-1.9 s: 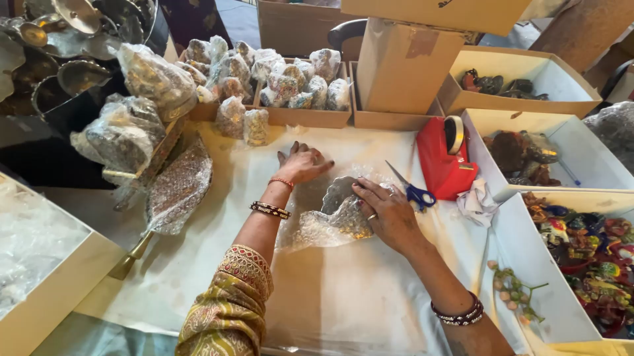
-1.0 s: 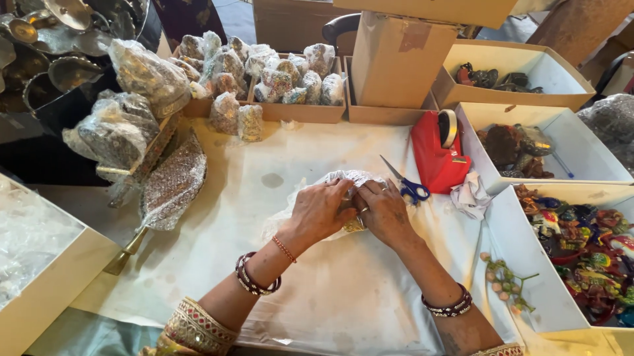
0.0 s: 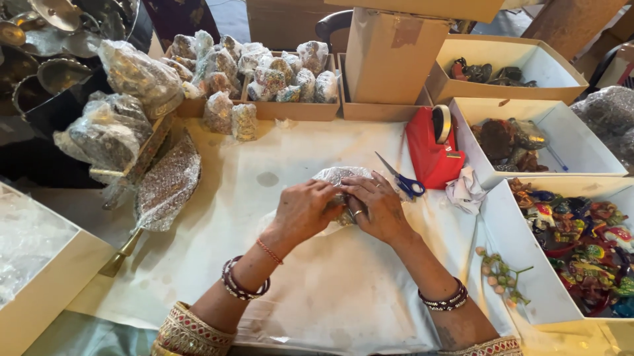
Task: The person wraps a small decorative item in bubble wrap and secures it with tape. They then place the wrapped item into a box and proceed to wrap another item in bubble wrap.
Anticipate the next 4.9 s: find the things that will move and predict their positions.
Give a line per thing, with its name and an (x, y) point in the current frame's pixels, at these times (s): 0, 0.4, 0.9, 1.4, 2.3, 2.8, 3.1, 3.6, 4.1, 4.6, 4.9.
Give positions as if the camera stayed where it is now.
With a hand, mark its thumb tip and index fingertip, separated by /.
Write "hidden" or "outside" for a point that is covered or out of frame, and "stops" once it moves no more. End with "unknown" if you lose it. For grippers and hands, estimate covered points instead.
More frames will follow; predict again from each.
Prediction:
metal ornament in bubble wrap: (339, 193) (329, 198) (329, 198) (333, 192) (345, 194) (348, 193) (352, 193) (357, 194) (341, 195) (352, 196) (353, 197)
left hand: (340, 208)/(335, 194) (296, 187)/(295, 188) (280, 213)/(280, 207) (345, 221)/(339, 195) (341, 204)/(342, 194) stops
right hand: (352, 199)/(344, 188) (349, 198)/(342, 188) (350, 198)/(343, 187) (350, 197)/(343, 186) (397, 166)/(398, 156) (389, 164)/(390, 158) (393, 177)/(385, 170) (420, 164)/(420, 161) (362, 193)/(360, 186) (427, 159)/(430, 154) (471, 147)/(473, 147)

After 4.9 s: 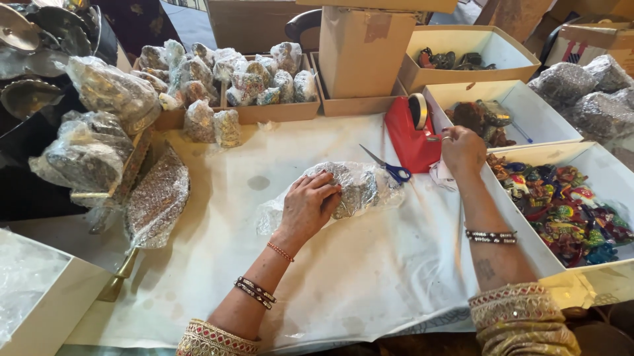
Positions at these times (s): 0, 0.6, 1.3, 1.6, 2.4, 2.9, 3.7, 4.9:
strip of clear tape: hidden (428, 128) (436, 146) (435, 148) (437, 149) (442, 158) (349, 182) hidden
right hand: (446, 131)/(447, 131) (431, 133)/(432, 136) (437, 149)/(438, 155) (435, 149)/(435, 154) (435, 151)/(436, 154) (440, 162)/(439, 165) (346, 189)/(350, 177) (347, 183)/(341, 173)

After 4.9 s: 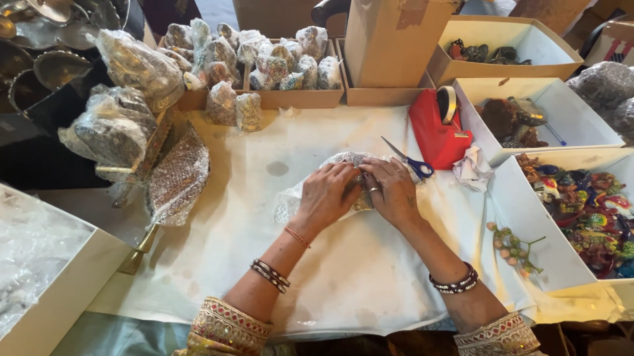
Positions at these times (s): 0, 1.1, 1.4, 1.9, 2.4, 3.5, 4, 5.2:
strip of clear tape: hidden hidden hidden hidden (461, 128) (464, 139) (469, 159) (340, 175)
left hand: (358, 186)/(357, 170) (339, 191)/(338, 178) (339, 192)/(336, 186) (338, 191)/(337, 186) (336, 188)/(337, 182) (334, 188)/(334, 182) (332, 191)/(337, 183) (335, 189)/(331, 175)
right hand: (367, 176)/(362, 165) (368, 176)/(362, 166) (369, 178)/(366, 166) (470, 133)/(472, 130) (464, 130)/(463, 135) (468, 144)/(468, 146) (471, 163)/(469, 160) (343, 174)/(345, 174)

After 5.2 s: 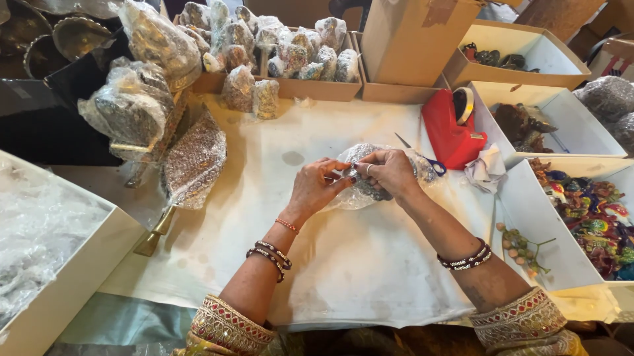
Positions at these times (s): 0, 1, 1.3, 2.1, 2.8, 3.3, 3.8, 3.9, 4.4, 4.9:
metal ornament in bubble wrap: (364, 177) (372, 172) (370, 167) (374, 162) (379, 169) (376, 185) (372, 169) (363, 156) (368, 156) (369, 163)
left hand: (351, 181)/(348, 167) (354, 179)/(352, 164) (353, 178)/(352, 163) (358, 177)/(353, 166) (349, 166)/(342, 149) (354, 171)/(356, 167) (351, 173)/(356, 168) (341, 166)/(347, 160) (350, 176)/(355, 165) (361, 187)/(366, 194)
right hand: (358, 167)/(360, 167) (363, 175)/(374, 170) (397, 167)/(401, 163) (405, 168)/(404, 181) (407, 167)/(397, 175) (402, 174)/(402, 193) (414, 164)/(398, 170) (397, 177)/(389, 173) (394, 189)/(391, 171) (388, 189)/(387, 171)

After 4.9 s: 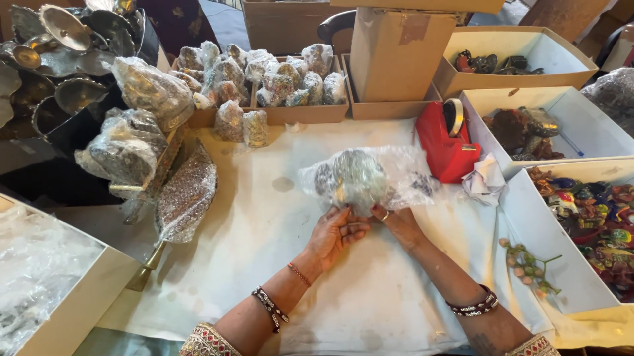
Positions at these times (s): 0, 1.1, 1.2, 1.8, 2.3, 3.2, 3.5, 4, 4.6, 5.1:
metal ornament in bubble wrap: (354, 180) (364, 195) (372, 188) (360, 201) (361, 211) (365, 213) (362, 216) (362, 217) (359, 211) (359, 203)
left hand: (345, 205)/(352, 211) (350, 211)/(346, 193) (355, 211)/(343, 194) (346, 206)/(333, 171) (353, 206)/(355, 191) (344, 224)/(355, 197) (341, 224)/(359, 214) (344, 221)/(365, 198) (362, 218)/(360, 224) (357, 218)/(365, 214)
right hand: (372, 206)/(375, 186) (371, 211)/(377, 181) (383, 205)/(389, 179) (376, 211)/(381, 186) (371, 221)/(378, 187) (377, 218)/(392, 195) (372, 216)/(380, 203) (377, 219)/(380, 218) (375, 215)/(373, 212) (374, 210)/(377, 202)

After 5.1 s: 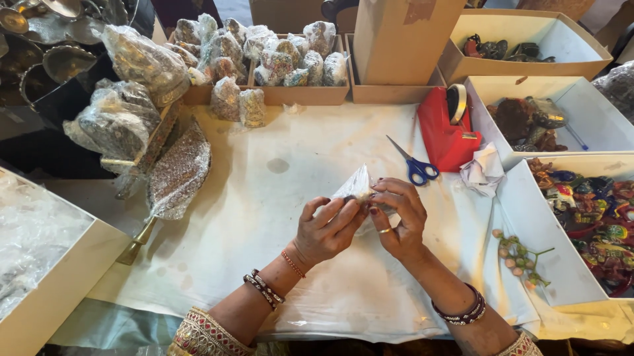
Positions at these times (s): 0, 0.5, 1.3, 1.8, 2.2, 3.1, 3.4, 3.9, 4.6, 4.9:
left hand: (355, 212)/(363, 208) (357, 213)/(363, 206) (352, 202)/(343, 185) (352, 202)/(352, 183) (357, 204)/(360, 188) (357, 197)/(339, 171) (358, 198)/(343, 173) (358, 202)/(342, 180) (355, 203)/(366, 191) (357, 203)/(360, 191)
right hand: (373, 204)/(376, 197) (372, 198)/(383, 182) (374, 194)/(379, 182) (376, 192)/(383, 177) (370, 193)/(380, 172) (365, 197)/(381, 174) (367, 197)/(381, 173) (369, 199)/(382, 177) (369, 196)/(382, 170) (367, 197)/(381, 170)

